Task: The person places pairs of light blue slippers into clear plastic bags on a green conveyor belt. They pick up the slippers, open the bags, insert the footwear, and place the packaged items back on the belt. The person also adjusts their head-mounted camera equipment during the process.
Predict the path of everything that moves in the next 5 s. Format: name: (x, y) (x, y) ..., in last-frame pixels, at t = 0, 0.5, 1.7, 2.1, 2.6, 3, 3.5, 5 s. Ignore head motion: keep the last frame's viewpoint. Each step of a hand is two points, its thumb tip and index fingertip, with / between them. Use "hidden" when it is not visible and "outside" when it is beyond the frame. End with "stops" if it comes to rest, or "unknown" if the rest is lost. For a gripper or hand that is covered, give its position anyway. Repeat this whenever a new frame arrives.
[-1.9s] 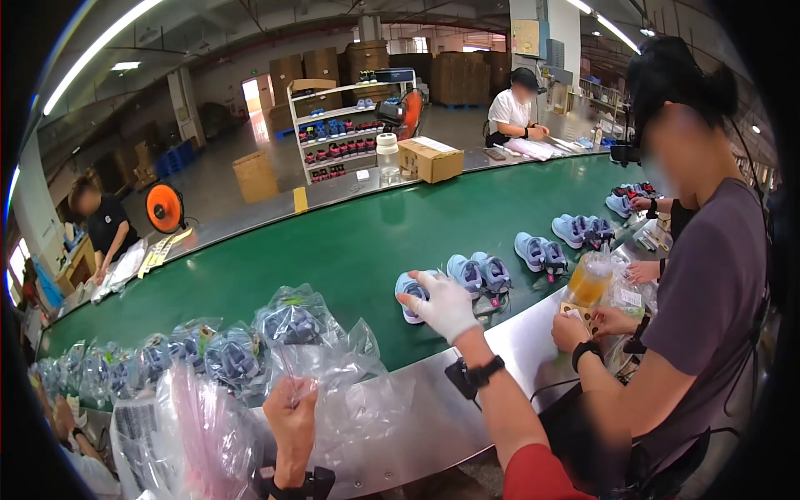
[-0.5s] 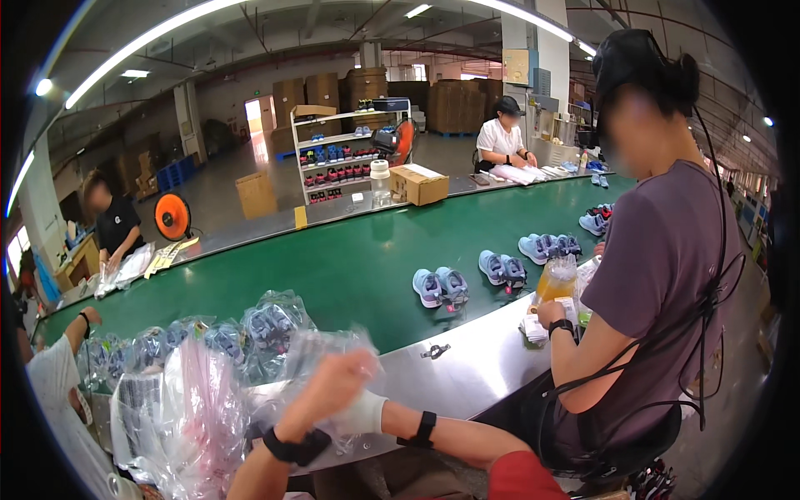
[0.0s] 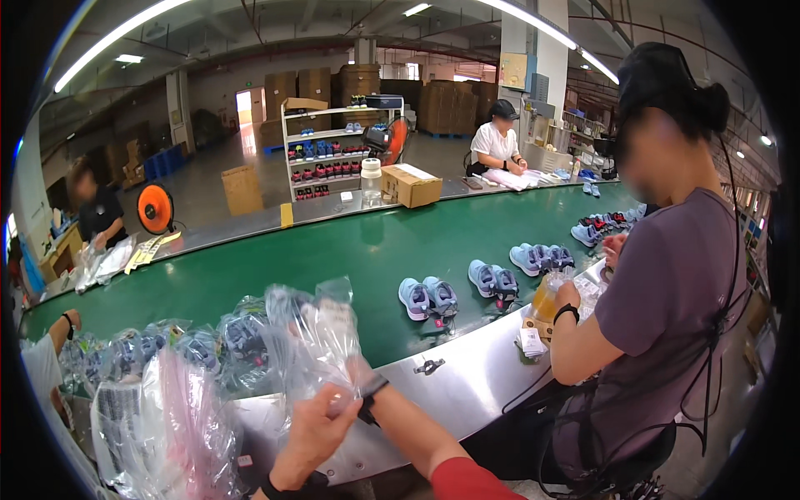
pair of light blue shoes: (315, 325) (275, 321) stops
pair of light blue shoes: (428, 297) (428, 297) (428, 297) (404, 300) (368, 331) (313, 387) (325, 385) (286, 319)
clear plastic bag: (315, 335) (288, 322) stops
clear plastic bag: hidden (307, 418) (311, 387) (312, 393) (299, 407) (311, 385) (331, 397) (290, 323)
left hand: (356, 403)/(348, 401) (282, 382)/(292, 388) (271, 373)/(273, 377) (278, 385)/(277, 386) (266, 373)/(271, 379) (347, 381)/(345, 375) (410, 460)/(405, 455) (396, 469)/(402, 452)
right hand: (301, 339)/(315, 321) (314, 402)/(310, 401) (367, 340)/(365, 336) (395, 322)/(405, 314) (441, 328)/(401, 316) (316, 436)/(322, 427) (318, 412)/(319, 393) (325, 417)/(323, 405)

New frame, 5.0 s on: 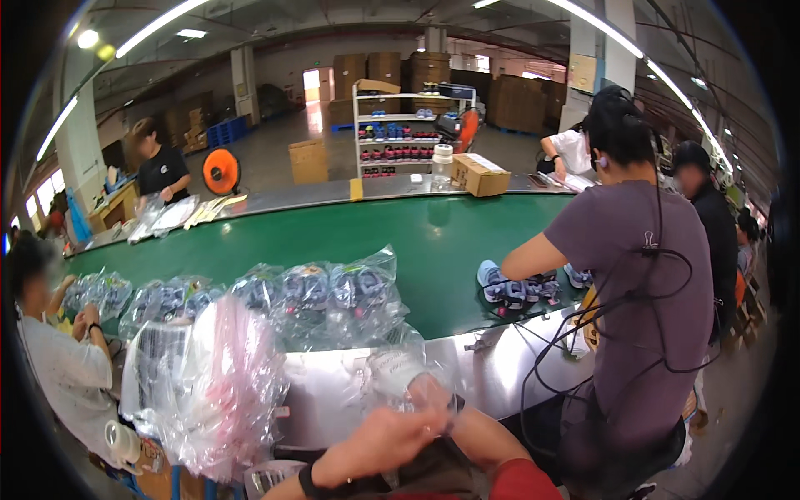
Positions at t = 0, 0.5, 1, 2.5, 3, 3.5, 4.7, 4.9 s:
pair of light blue shoes: (500, 284) (500, 284) (500, 284) (470, 291) (363, 270) (382, 316) (401, 331) (413, 327)
clear plastic bag: (402, 372) (375, 358) (373, 374) (384, 380) (383, 385) (383, 393) (419, 410) (419, 410)
left hand: (432, 432)/(441, 417) (325, 375)/(326, 369) (333, 389)/(336, 390) (343, 386)/(342, 382) (349, 384)/(349, 378) (362, 401)/(362, 398) (436, 355)/(429, 340) (436, 352)/(431, 335)
right hand: (370, 380)/(370, 369) (356, 378)/(360, 368) (367, 405)/(359, 389) (464, 305)/(475, 293) (377, 299)/(383, 290) (394, 324)/(390, 315) (482, 344)/(486, 331) (482, 340)/(487, 333)

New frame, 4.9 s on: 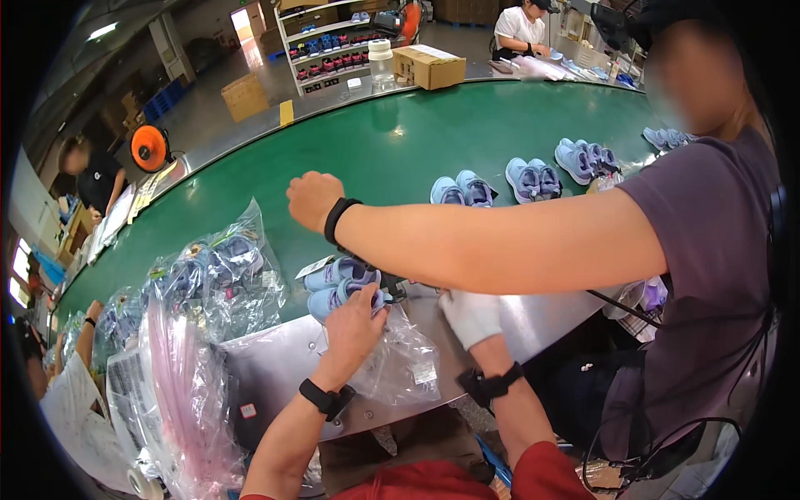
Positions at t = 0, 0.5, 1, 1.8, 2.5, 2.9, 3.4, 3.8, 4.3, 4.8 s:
pair of light blue shoes: (344, 287) (335, 285) (272, 316) (252, 328) (240, 306) (289, 389) outside (258, 436) (261, 406) (225, 280)
clear plastic bag: (398, 362) (398, 362) (398, 362) (362, 417) (336, 415) (273, 414) (278, 413) (281, 359) (299, 351) (231, 281)
left hand: (386, 309)/(375, 288) (375, 320)/(369, 296) (346, 332)/(341, 306) (299, 420)/(300, 414) (263, 408)/(267, 406) (201, 380)/(204, 377) (208, 341)/(213, 344) (276, 356)/(280, 353) (285, 418)/(285, 417) (256, 369)/(251, 364)
right hand: (447, 282)/(453, 271) (410, 240)/(415, 222) (413, 325)/(407, 305) (317, 333)/(315, 314) (303, 320)/(311, 296) (342, 394)/(352, 371) (309, 435)/(305, 402) (288, 410)/(292, 397) (296, 373)/(313, 352) (248, 299)/(257, 289)

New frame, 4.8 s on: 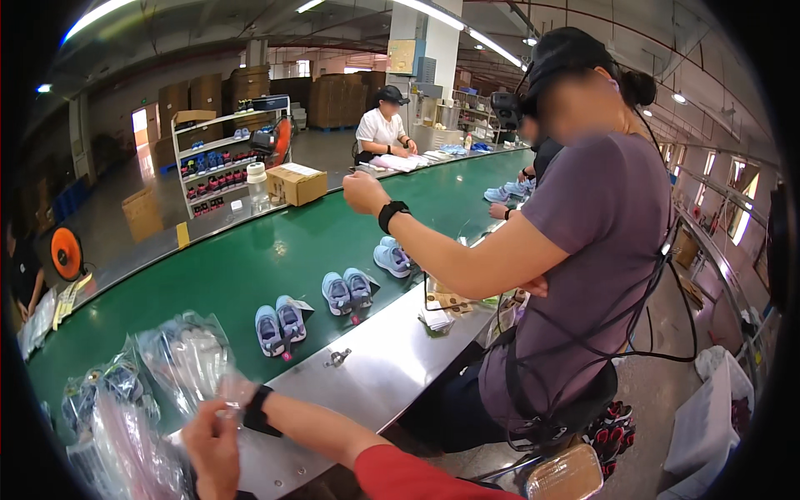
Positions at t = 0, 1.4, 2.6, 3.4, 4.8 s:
pair of light blue shoes: (194, 350) (197, 389) stops
clear plastic bag: (190, 360) (199, 391) stops
left hand: (230, 414)/(227, 409) (292, 429)/(279, 409) (576, 278)/(592, 258) (577, 254)/(584, 245) (625, 229)/(621, 227)
right hand: (195, 388)/(200, 381) (304, 455)/(303, 450) (618, 256)/(641, 255) (634, 249)/(637, 254) (625, 256)/(637, 245)

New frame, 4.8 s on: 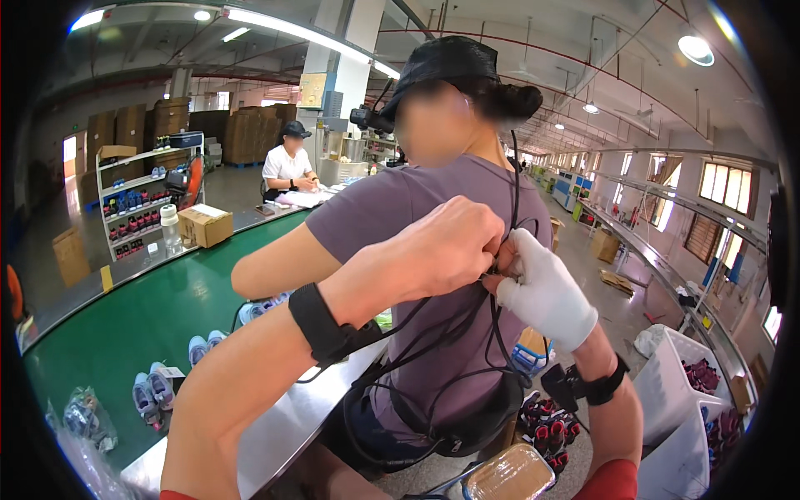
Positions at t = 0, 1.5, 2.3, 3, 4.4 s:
left hand: (488, 253)/(485, 251) (468, 287)/(470, 277) (470, 291)/(472, 277) (457, 294)/(458, 273) (164, 460)/(163, 459)
right hand: (496, 283)/(511, 268) (506, 304)/(508, 275) (507, 300)/(504, 278) (500, 318)/(516, 270) (184, 440)/(186, 437)

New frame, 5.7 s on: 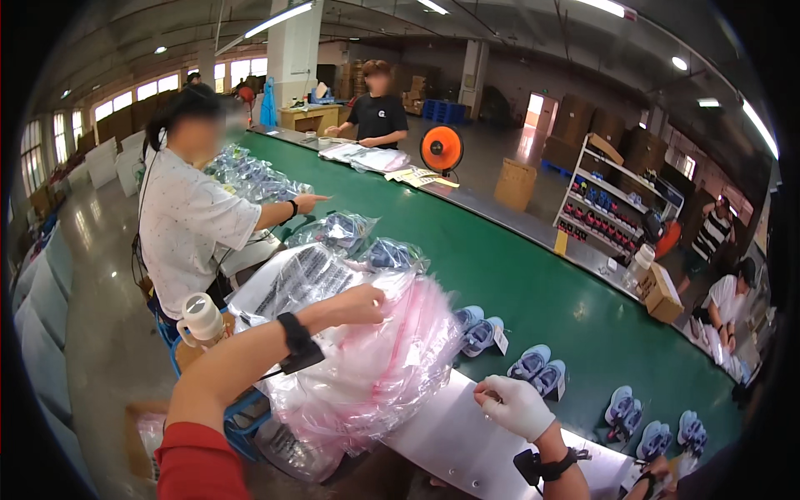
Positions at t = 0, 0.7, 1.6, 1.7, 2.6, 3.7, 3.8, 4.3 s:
pair of light blue shoes: (475, 331) (475, 331) (475, 331) (475, 331) (475, 331) (475, 331) (475, 331) (429, 307)
clear plastic bag with pink strip: (375, 331) (378, 337) (357, 274) (338, 287) (532, 335) (505, 438) (496, 432) (432, 400)
left hand: (388, 316)/(383, 313) (385, 322)/(380, 313) (347, 288)/(352, 288) (330, 255)/(336, 263) (541, 244)/(519, 249) (460, 469)/(461, 463) (453, 470)/(453, 464) (402, 444)/(399, 446)
right hand: (482, 399)/(482, 396) (479, 399)/(479, 394) (342, 336)/(347, 307) (367, 325)/(377, 298) (562, 364)/(572, 361) (495, 295)/(486, 288) (470, 290)/(462, 283) (409, 314)/(415, 311)

